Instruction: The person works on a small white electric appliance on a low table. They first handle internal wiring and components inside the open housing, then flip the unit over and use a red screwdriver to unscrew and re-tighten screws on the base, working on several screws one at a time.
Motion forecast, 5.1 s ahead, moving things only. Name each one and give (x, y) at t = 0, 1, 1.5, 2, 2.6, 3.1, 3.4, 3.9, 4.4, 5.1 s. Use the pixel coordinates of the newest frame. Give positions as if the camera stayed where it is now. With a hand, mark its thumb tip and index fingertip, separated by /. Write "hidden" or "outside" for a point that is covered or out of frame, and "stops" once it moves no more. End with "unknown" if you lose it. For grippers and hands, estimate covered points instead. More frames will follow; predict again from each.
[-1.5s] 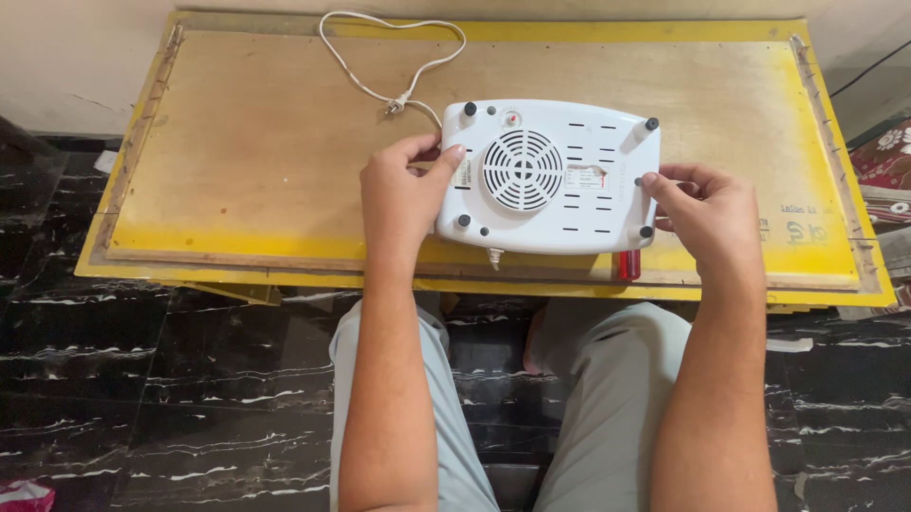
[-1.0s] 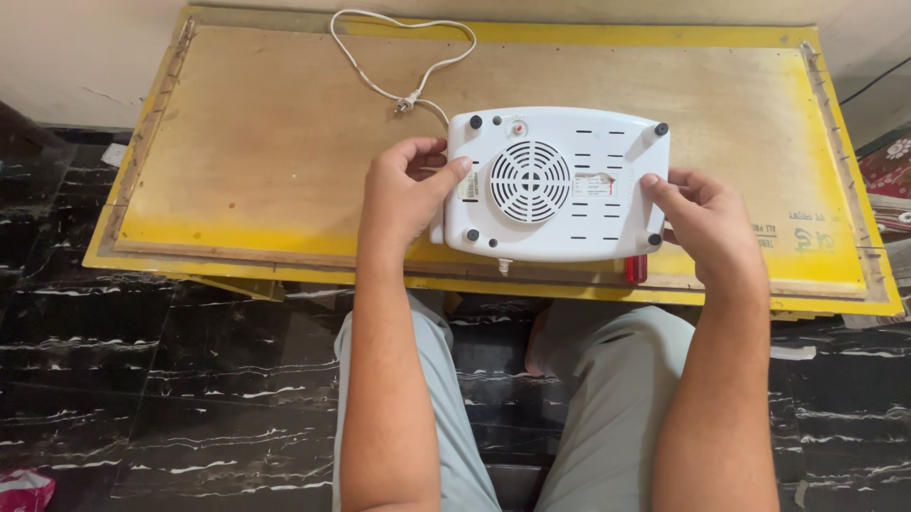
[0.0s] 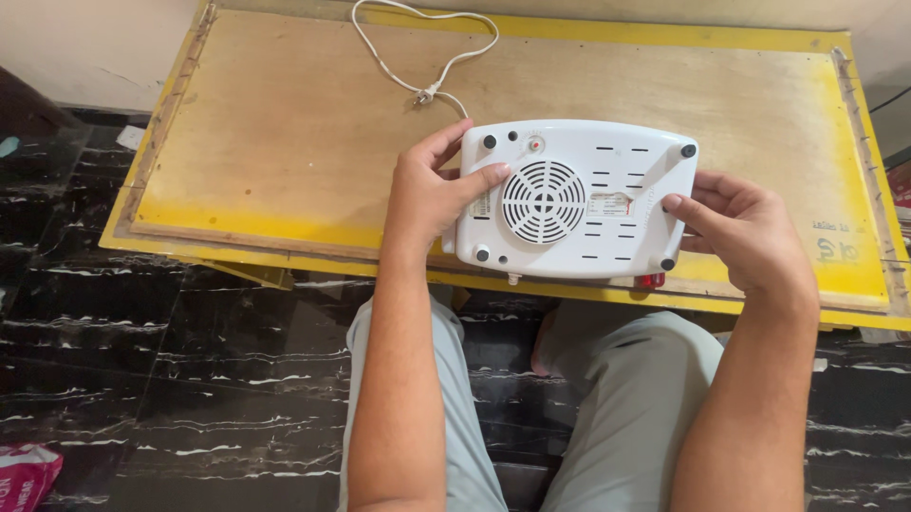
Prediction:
small metal screw: hidden hidden (711, 225) (694, 202) (659, 156) (594, 142) (559, 134) (581, 157) (605, 180) (604, 169)
small metal screw: hidden (712, 190) (712, 190) (712, 190) (712, 190) (712, 190) (712, 190) (712, 190) (719, 172) (732, 139)
left hand: (503, 170)/(467, 121) (481, 157)/(464, 102) (460, 118)/(449, 101) (489, 107)/(481, 97) (661, 179)/(648, 127) (597, 148)/(604, 116) (555, 135)/(579, 127) (585, 149)/(594, 141) (603, 128)/(626, 134) (615, 178)/(610, 111)
right hand: (671, 198)/(671, 177) (744, 197)/(741, 191) (720, 210)/(732, 229) (735, 198)/(736, 205) (660, 165)/(705, 117) (705, 158)/(716, 137) (730, 188)/(741, 179) (689, 185)/(712, 172) (696, 197)/(706, 199) (728, 150)/(735, 144)

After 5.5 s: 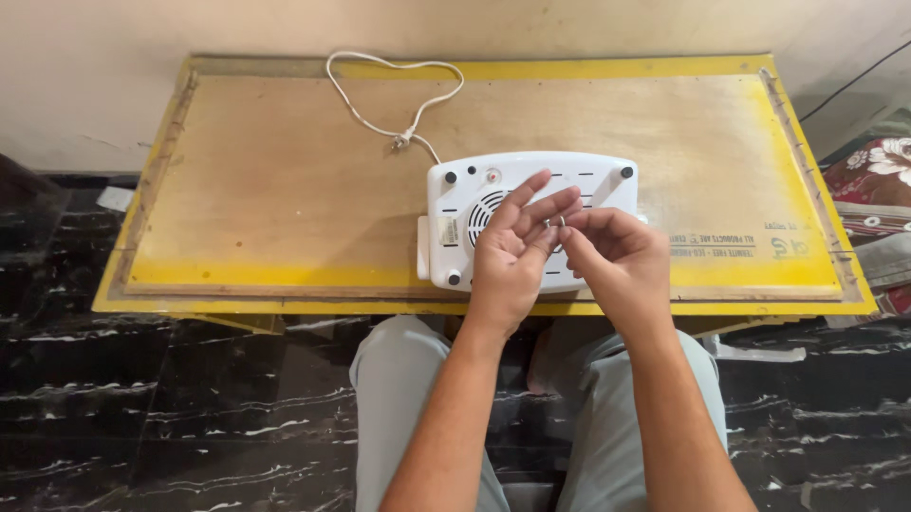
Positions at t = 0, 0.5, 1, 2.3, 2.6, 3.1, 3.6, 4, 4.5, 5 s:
small metal screw: (562, 222) (560, 222) (558, 223) (576, 245) (575, 248) (573, 252) (571, 259) (570, 264) (569, 264) (595, 238)
left hand: (553, 228)/(548, 173) (536, 221)/(525, 182) (525, 219)/(536, 200) (565, 258)/(581, 254) (570, 261)/(581, 261) (569, 262)/(575, 260) (574, 277)/(573, 273) (568, 277)/(567, 271) (569, 277)/(566, 268) (550, 231)/(562, 219)
right hand: (566, 229)/(566, 223) (545, 243)/(551, 227) (560, 241)/(565, 232) (586, 247)/(585, 239) (584, 252)/(580, 243) (584, 255)/(572, 242) (580, 264)/(573, 253) (580, 267)/(566, 255) (579, 268)/(565, 254) (602, 240)/(602, 231)

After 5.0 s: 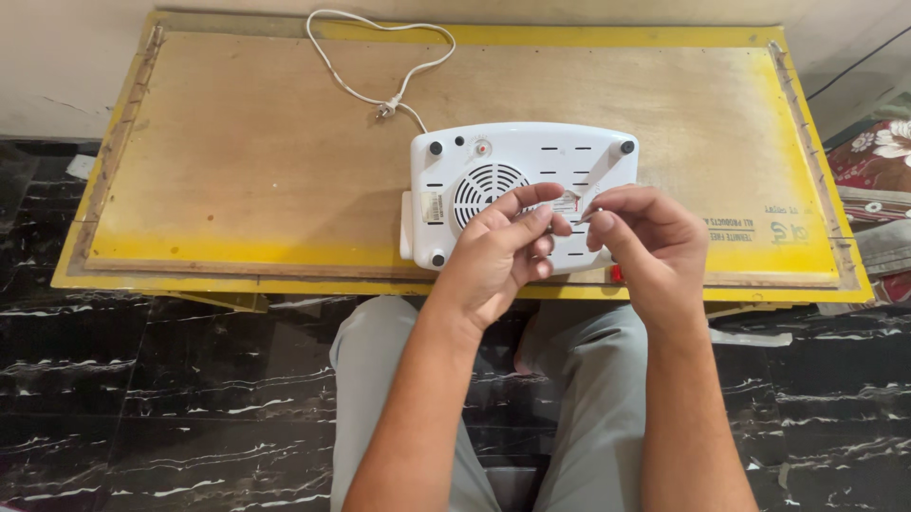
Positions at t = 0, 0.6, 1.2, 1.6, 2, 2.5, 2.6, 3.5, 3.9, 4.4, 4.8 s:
small metal screw: hidden (537, 205) (521, 207) (511, 208) (508, 212) (522, 220) (522, 216) (529, 214) (530, 210) hidden hidden
small metal screw: (592, 213) (550, 210) (533, 213) (528, 215) (524, 219) (533, 224) (535, 223) hidden hidden hidden hidden
small metal screw: hidden (534, 236) (528, 230) (530, 229) (544, 225) (584, 217) (593, 212) (603, 212) (618, 193) (660, 188) (645, 194)
left hand: (544, 205)/(558, 193) (515, 191)/(533, 184) (500, 183)/(530, 173) (494, 184)/(532, 169) (498, 192)/(526, 176) (518, 203)/(544, 182) (515, 203)/(543, 173) (537, 231)/(549, 170) (545, 208)/(550, 158) (520, 197)/(542, 177) (507, 215)/(514, 184)
right hand: (600, 216)/(600, 207) (558, 235)/(568, 216) (541, 243)/(550, 219) (529, 249)/(542, 224) (555, 234)/(558, 222) (593, 228)/(605, 220) (602, 225)/(615, 219) (597, 224)/(606, 209) (615, 207)/(619, 179) (652, 193)/(666, 183) (631, 199)/(655, 181)

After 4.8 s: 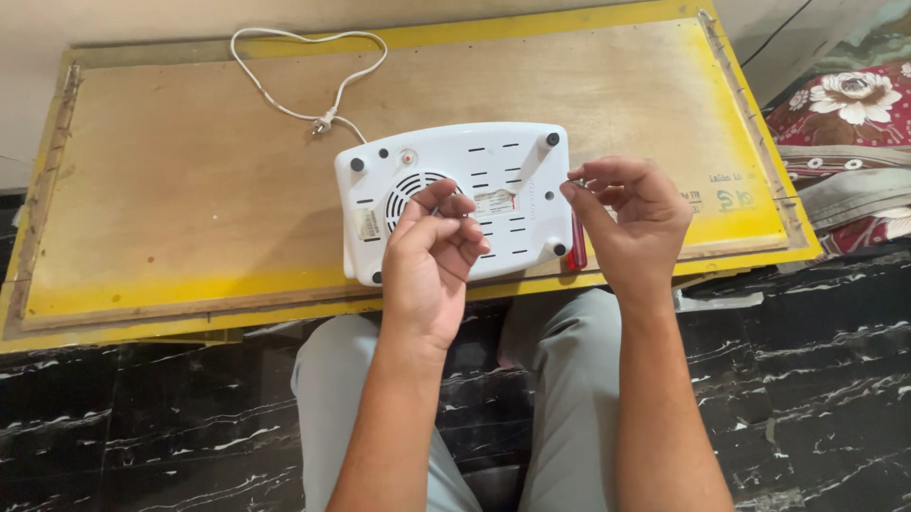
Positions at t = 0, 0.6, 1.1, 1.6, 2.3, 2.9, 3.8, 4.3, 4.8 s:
small metal screw: hidden hidden hidden hidden (347, 208) (357, 204) (409, 236) hidden hidden
small metal screw: (581, 182) (572, 184) (513, 209) (420, 268) (412, 276) hidden hidden hidden hidden
left hand: (447, 220)/(450, 188) (395, 189)/(417, 153) (354, 192)/(369, 169) (340, 186)/(344, 199) (375, 195)/(374, 188) (382, 203)/(377, 181) (447, 223)/(450, 239) (455, 231)/(450, 262) (436, 235)/(450, 228)
right hand: (569, 189)/(588, 168) (564, 190)/(584, 163) (529, 209)/(530, 194) (429, 273)/(433, 262) (415, 286)/(423, 275) (422, 280)/(434, 265) (460, 245)/(462, 224) (458, 257)/(451, 232) (568, 182)/(573, 171)

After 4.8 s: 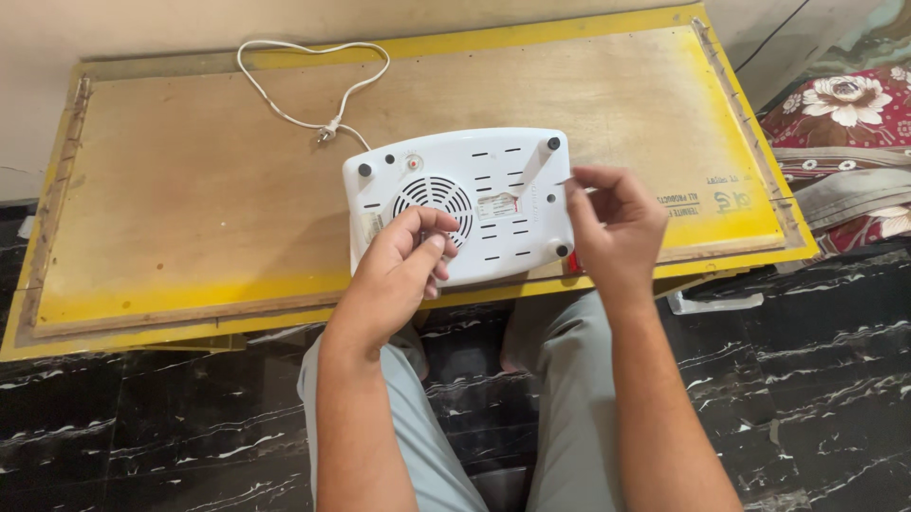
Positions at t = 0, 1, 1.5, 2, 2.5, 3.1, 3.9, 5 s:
small metal screw: hidden (413, 218) (416, 222) (474, 243) (463, 231) (459, 192) (398, 161) hidden
left hand: (440, 239)/(454, 232) (434, 221)/(431, 215) (439, 225)/(433, 219) (471, 248)/(472, 240) (453, 232)/(454, 224) (392, 188)/(391, 184) (380, 194)/(357, 155) (377, 196)/(353, 156)
right hand: (567, 186)/(572, 176) (549, 209)/(564, 198) (571, 207)/(566, 200) (555, 205)/(552, 202) (468, 250)/(464, 224) (463, 203)/(465, 187) (409, 167)/(412, 158) (431, 168)/(419, 158)

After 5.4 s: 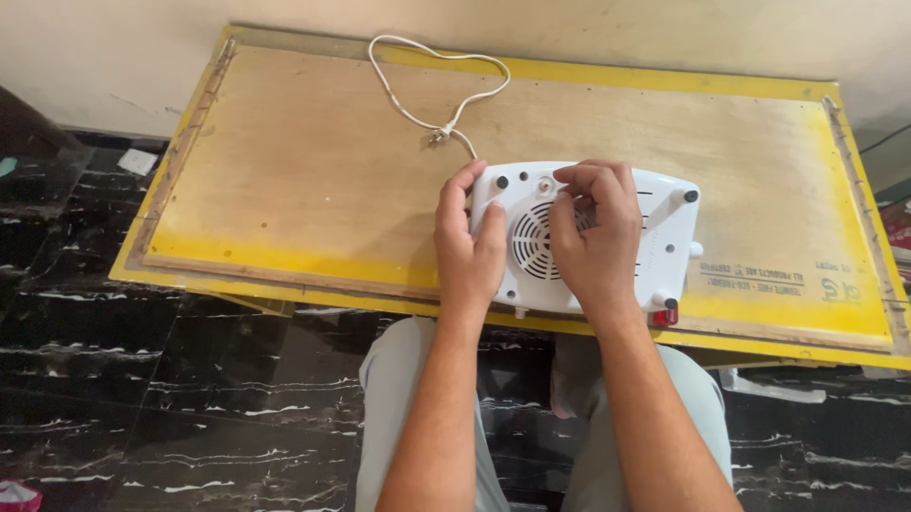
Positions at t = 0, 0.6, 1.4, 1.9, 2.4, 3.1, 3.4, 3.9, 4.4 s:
red-handled screwdriver: (665, 316) (665, 316) (716, 254) (856, 259) (743, 135) (548, 58) (518, 57) (497, 89) (511, 87)
left hand: (495, 204)/(482, 163) (521, 208)/(472, 163) (523, 203)/(467, 163) (506, 200)/(457, 175) (498, 201)/(458, 173) (510, 211)/(470, 176) stops
right hand: (567, 191)/(564, 178) (686, 256)/(703, 246) (692, 249)/(710, 262) (822, 245)/(842, 253) (711, 187)/(742, 171) (603, 167)/(624, 136) (579, 166)/(591, 128) (574, 186)/(586, 146) (609, 198)/(638, 155)

